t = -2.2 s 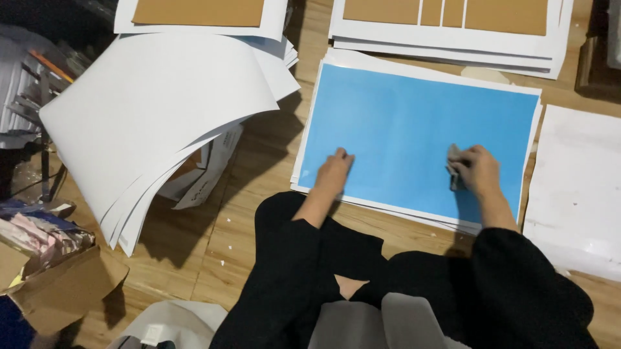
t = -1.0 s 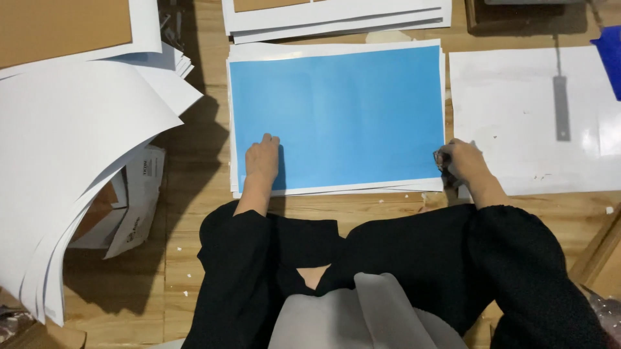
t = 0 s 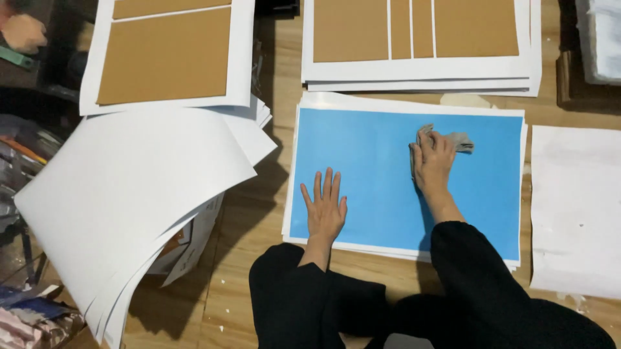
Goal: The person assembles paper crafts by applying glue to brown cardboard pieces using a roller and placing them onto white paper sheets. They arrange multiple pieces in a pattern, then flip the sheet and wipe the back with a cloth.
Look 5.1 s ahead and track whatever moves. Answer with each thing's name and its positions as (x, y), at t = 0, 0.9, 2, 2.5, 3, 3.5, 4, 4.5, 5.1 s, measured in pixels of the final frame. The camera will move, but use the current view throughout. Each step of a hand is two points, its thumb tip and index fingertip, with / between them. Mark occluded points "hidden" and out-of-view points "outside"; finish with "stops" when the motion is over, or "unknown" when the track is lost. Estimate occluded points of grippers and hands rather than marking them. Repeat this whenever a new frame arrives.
grey cloth: (441, 143) (467, 131) (454, 224) (449, 125) (440, 234) (399, 159) (403, 153) (418, 196) (426, 157)
right hand: (412, 144)/(413, 133) (439, 148)/(444, 127) (396, 240)/(429, 216) (396, 148)/(424, 124) (394, 263)/(412, 234) (357, 178)/(376, 156) (364, 180)/(380, 156) (377, 212)/(396, 189) (390, 178)/(405, 156)

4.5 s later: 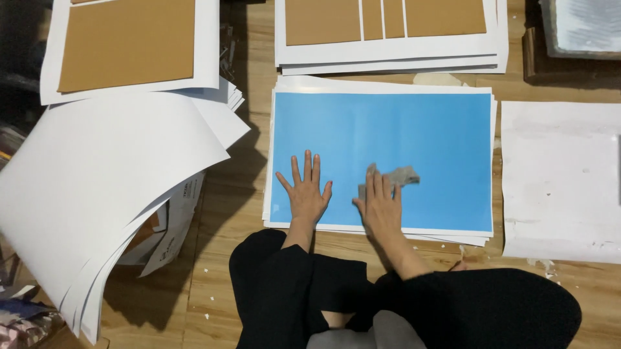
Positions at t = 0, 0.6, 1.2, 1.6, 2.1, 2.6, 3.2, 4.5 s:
grey cloth: (390, 179) (395, 141) (398, 178) (392, 109) (401, 203) (400, 127) (404, 209) (485, 208)
right hand: (352, 197)/(368, 174) (363, 163)/(376, 141) (362, 197)/(374, 174) (355, 127)/(370, 107) (364, 222)/(377, 198) (362, 143)/(378, 124) (371, 228)/(381, 205) (458, 208)/(477, 194)

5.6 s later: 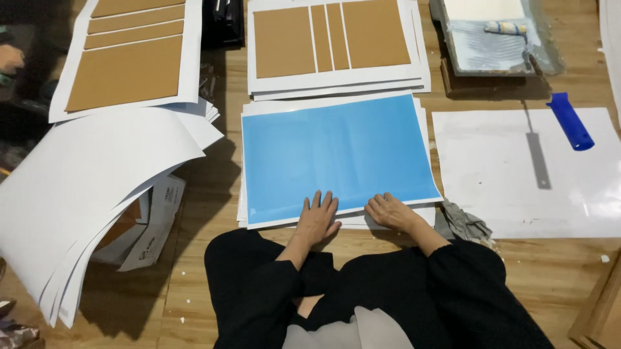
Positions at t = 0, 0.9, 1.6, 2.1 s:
blue and white sheet with cardboard pieces: (339, 158) (357, 171) (326, 165) (331, 159)
left hand: (339, 222)/(335, 199) (289, 206)/(294, 201) (263, 123)/(259, 107) (243, 173)/(238, 171)
right hand: (374, 209)/(376, 207) (405, 206)/(411, 210) (441, 105)/(440, 105) (421, 171)/(431, 173)

